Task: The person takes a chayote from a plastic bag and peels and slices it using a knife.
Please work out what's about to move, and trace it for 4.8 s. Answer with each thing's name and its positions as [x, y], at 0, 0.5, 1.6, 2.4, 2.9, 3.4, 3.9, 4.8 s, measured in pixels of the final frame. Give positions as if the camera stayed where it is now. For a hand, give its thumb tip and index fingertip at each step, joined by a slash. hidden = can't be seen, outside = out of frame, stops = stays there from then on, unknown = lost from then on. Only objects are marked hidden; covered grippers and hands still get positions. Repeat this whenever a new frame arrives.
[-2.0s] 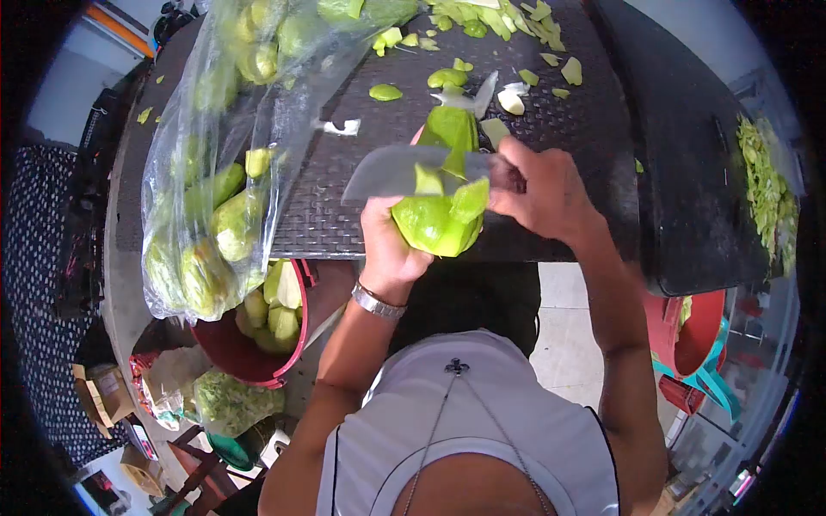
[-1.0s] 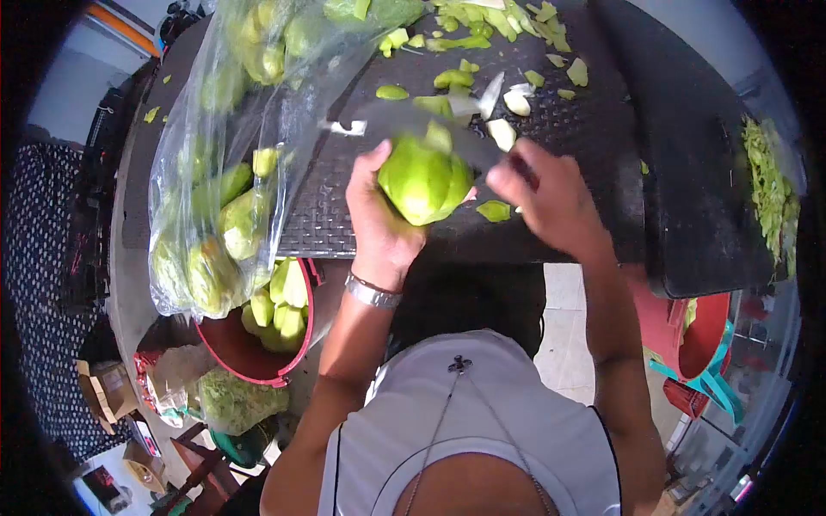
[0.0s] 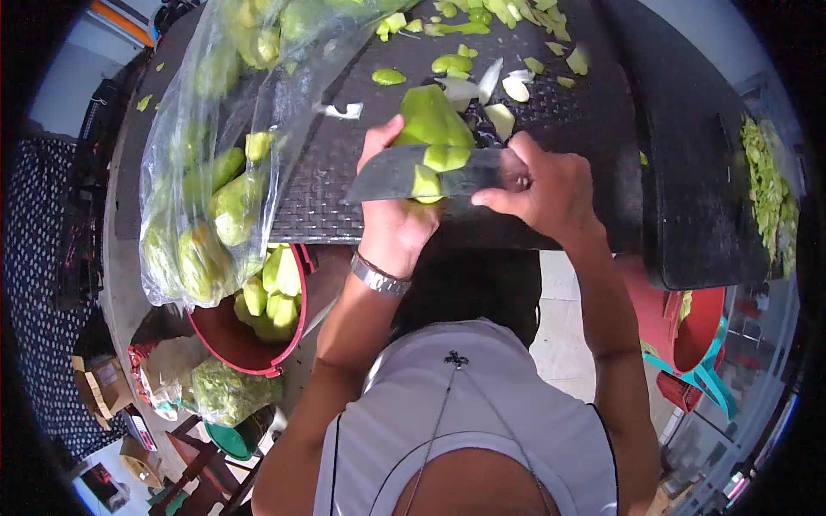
green chayote: [431, 139] [421, 147] [421, 141] [426, 167] [441, 145] [436, 155] [426, 138] [436, 151]
wide-bladed kitchen knife: [441, 173] [448, 122] [473, 73] [505, 71] [436, 169] [451, 143] [478, 102] [459, 134]
left hand: [394, 120]/[432, 107] [381, 114]/[418, 98] [371, 124]/[423, 104] [382, 167]/[425, 109] [387, 142]/[420, 101] [386, 139]/[432, 112] [371, 123]/[412, 109] [380, 145]/[426, 124]
right hand: [474, 209]/[518, 173] [489, 162]/[523, 155] [519, 128]/[542, 141] [534, 119]/[555, 115] [469, 198]/[511, 165] [484, 174]/[513, 149] [497, 146]/[519, 143] [502, 168]/[527, 152]

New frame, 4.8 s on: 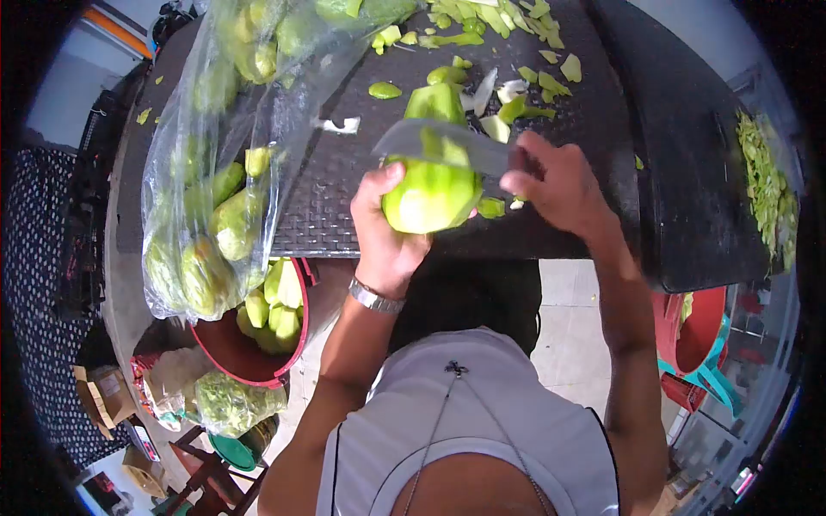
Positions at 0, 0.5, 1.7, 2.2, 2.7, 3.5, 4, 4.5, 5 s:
green chayote: [432, 165] [435, 174] [437, 150] [449, 148] [452, 146] [433, 153] [448, 147] [445, 174] [443, 149]
wide-bladed kitchen knife: [454, 147] [492, 74] [430, 180] [432, 179] [435, 201] [476, 85] [420, 218] [469, 121] [424, 207]
left hand: [377, 161]/[422, 138] [377, 172]/[443, 143] [367, 160]/[425, 144] [377, 165]/[438, 150] [369, 174]/[424, 156] [379, 150]/[427, 130] [411, 159]/[443, 135] [399, 169]/[452, 148] [405, 189]/[423, 161]
right hand: [497, 180]/[522, 163] [527, 105]/[549, 111] [477, 206]/[513, 179] [486, 200]/[513, 172] [484, 227]/[513, 187] [518, 122]/[531, 152] [468, 245]/[509, 204] [500, 178]/[528, 159] [472, 229]/[508, 195]

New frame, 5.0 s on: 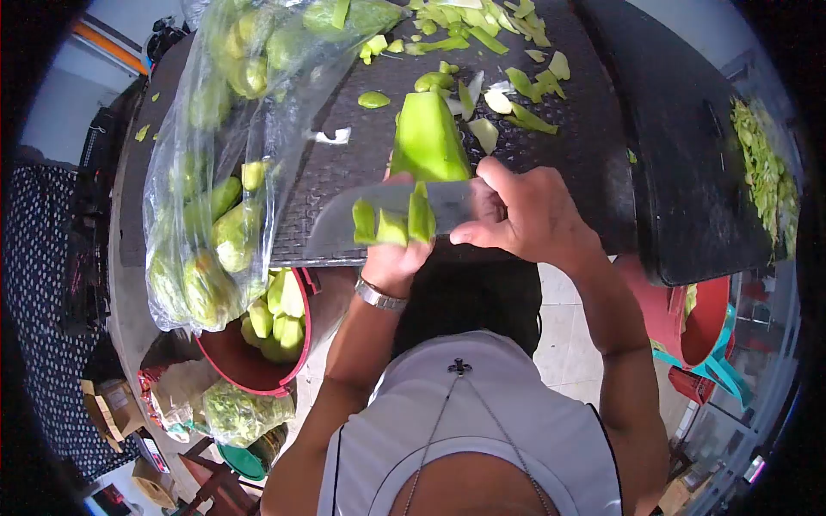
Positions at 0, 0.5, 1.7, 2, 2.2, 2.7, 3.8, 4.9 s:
green chayote: [430, 155] [426, 181] [418, 158] [421, 157] [420, 159] [416, 161] [421, 183] [419, 158]
wide-bladed kitchen knife: [413, 213] [480, 87] [454, 97] [400, 225] [403, 225] [432, 166] [482, 59] [407, 228]
left hand: [394, 196]/[411, 168] [381, 194]/[436, 152] [366, 150]/[418, 128] [374, 144]/[430, 134] [378, 148]/[433, 135] [377, 168]/[419, 146] [380, 202]/[435, 142] [369, 144]/[424, 136]
right hand: [461, 232]/[496, 197] [506, 107]/[525, 107] [489, 120]/[510, 146] [442, 253]/[482, 203] [440, 255]/[483, 208] [471, 192]/[503, 171] [511, 104]/[530, 117] [443, 253]/[482, 208]

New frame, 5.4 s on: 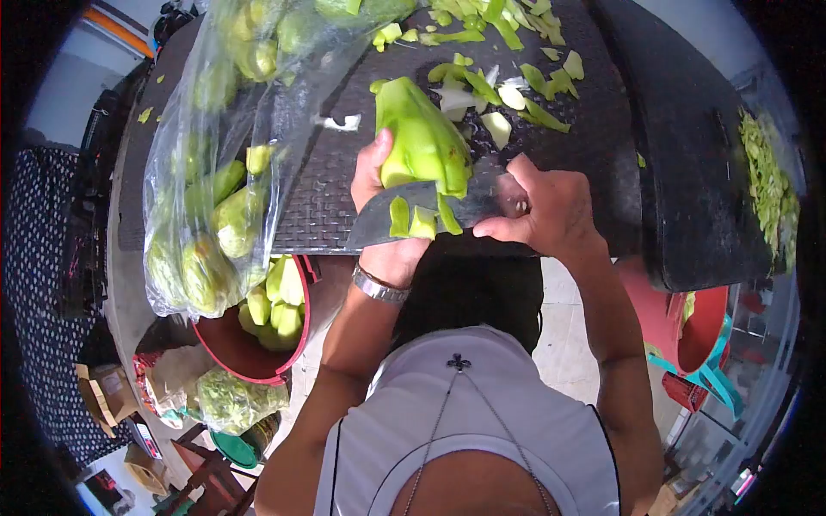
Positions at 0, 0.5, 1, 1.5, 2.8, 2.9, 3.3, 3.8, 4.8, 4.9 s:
green chayote: [422, 142] [437, 144] [447, 147] [447, 153] [450, 166] [449, 163] [450, 176] [447, 161] [432, 146] [432, 147]
wide-bladed kitchen knife: [439, 209] [437, 207] [430, 214] [444, 181] [499, 74] [469, 112] [483, 77] [428, 189] [406, 217] [405, 217]
left hand: [368, 132]/[422, 114] [422, 179]/[429, 137] [410, 150]/[453, 130] [401, 187]/[431, 141] [420, 170]/[459, 130] [405, 178]/[449, 140] [419, 192]/[454, 137] [403, 178]/[427, 132] [399, 138]/[441, 118] [398, 142]/[441, 124]
right hand: [472, 235]/[517, 190] [487, 226]/[517, 187] [481, 235]/[514, 195] [489, 198]/[520, 171] [522, 111]/[536, 109] [505, 151]/[522, 143] [516, 113]/[536, 113] [482, 199]/[508, 164] [442, 245]/[483, 202] [441, 247]/[482, 204]

